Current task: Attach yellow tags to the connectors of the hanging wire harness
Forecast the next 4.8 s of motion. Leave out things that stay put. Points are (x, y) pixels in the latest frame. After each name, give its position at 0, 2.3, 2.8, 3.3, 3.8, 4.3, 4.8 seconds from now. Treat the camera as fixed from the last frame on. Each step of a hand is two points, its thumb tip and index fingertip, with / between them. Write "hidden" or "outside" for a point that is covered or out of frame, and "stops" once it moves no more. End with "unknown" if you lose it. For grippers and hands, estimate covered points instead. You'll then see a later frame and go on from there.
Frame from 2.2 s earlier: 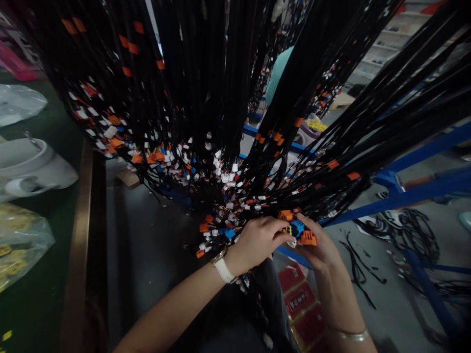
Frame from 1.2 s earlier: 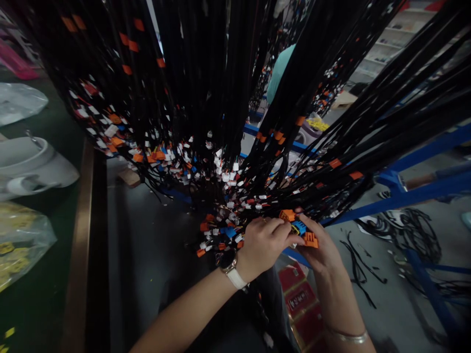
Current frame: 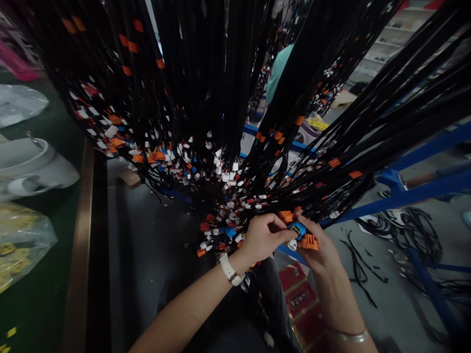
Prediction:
wire harness end with orange and blue connectors: (299, 230) hidden hidden (295, 210) (293, 205) stops
small yellow tag: hidden hidden hidden (142, 284) (298, 220) (302, 212) (301, 213)

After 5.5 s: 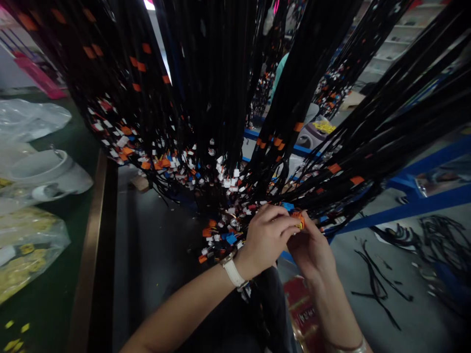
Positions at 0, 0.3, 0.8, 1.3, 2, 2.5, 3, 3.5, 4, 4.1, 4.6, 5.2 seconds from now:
wire harness end with orange and blue connectors: (294, 213) (292, 214) (292, 214) (293, 215) (292, 214) (293, 214) (295, 215) (295, 216) (295, 216) (296, 218) (312, 241) (291, 228)
left hand: (297, 227)/(300, 224) (295, 233)/(303, 229) (293, 227)/(293, 227) (296, 226)/(294, 228) (297, 225)/(294, 228) (294, 222)/(288, 215) (303, 229)/(300, 219) (303, 228)/(298, 223) (296, 222)/(297, 223) (287, 213)/(295, 223) (281, 210)/(297, 227) (271, 207)/(282, 226)
right hand: (303, 212)/(299, 213) (303, 212)/(296, 215) (303, 212)/(297, 214) (303, 211)/(297, 213) (303, 212)/(298, 213) (304, 213)/(298, 213) (305, 214)/(299, 214) (305, 214)/(298, 213) (303, 213)/(299, 216) (306, 214)/(299, 217) (333, 229)/(322, 246) (358, 222)/(369, 215)

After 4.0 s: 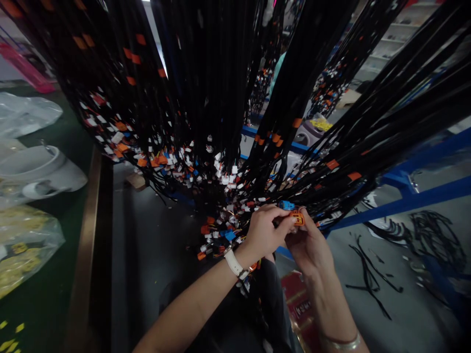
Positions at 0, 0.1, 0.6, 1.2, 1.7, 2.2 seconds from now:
wire harness end with orange and blue connectors: (293, 212) (294, 214) (310, 235) (289, 223) (273, 210) (259, 195)
wire harness bundle with red and white connectors: hidden hidden hidden hidden (337, 237) (317, 222)
left hand: (295, 217)/(296, 218) (285, 208)/(293, 218) (280, 205)/(295, 222) (270, 203)/(281, 221) (254, 190)/(270, 210) (246, 180)/(257, 191)
right hand: (301, 208)/(298, 211) (304, 209)/(297, 212) (330, 224)/(319, 241) (354, 216)/(365, 210) (350, 219)/(352, 211) (339, 208)/(338, 199)

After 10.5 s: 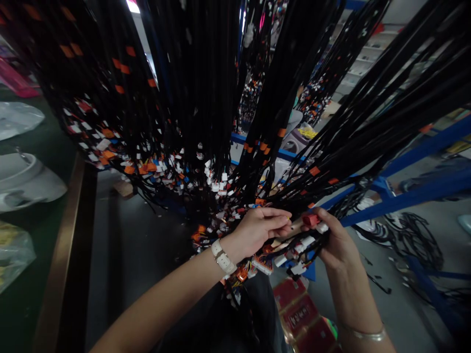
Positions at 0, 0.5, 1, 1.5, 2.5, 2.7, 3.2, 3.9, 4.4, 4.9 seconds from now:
small yellow tag: hidden hidden (299, 226) (309, 216) hidden hidden hidden hidden hidden hidden
left hand: (292, 220)/(292, 216) (294, 223)/(290, 219) (302, 225)/(299, 222) (313, 219)/(309, 216) (320, 226)/(320, 218) (321, 227)/(321, 220) (322, 227)/(318, 222) (323, 226)/(314, 221) (320, 223)/(314, 219) (283, 203)/(296, 227)
right hand: (317, 211)/(314, 217) (313, 218)/(310, 209) (314, 211)/(314, 219) (314, 210)/(312, 217) (314, 212)/(314, 215) (315, 211)/(312, 209) (313, 213)/(313, 212) (312, 213)/(311, 211) (313, 211)/(310, 212) (322, 209)/(310, 205)

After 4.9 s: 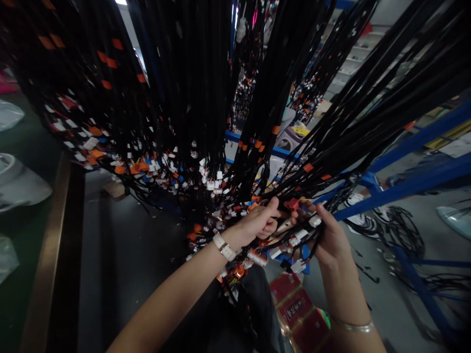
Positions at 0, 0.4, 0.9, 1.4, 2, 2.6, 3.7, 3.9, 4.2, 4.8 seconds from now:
left hand: (278, 199)/(291, 223) (292, 238)/(272, 246) (281, 236)/(278, 242) (279, 233)/(275, 240) (277, 233)/(275, 240) (276, 231)/(274, 241) (246, 238)/(253, 222) (246, 233)/(251, 224) (248, 226)/(256, 232) (257, 236)/(264, 234)
right hand: (315, 205)/(304, 201) (318, 205)/(304, 204) (304, 224)/(297, 215) (301, 234)/(294, 228) (311, 244)/(306, 235) (320, 256)/(314, 249) (280, 233)/(280, 232) (278, 240)/(284, 232) (283, 228)/(284, 229) (273, 230)/(275, 235)

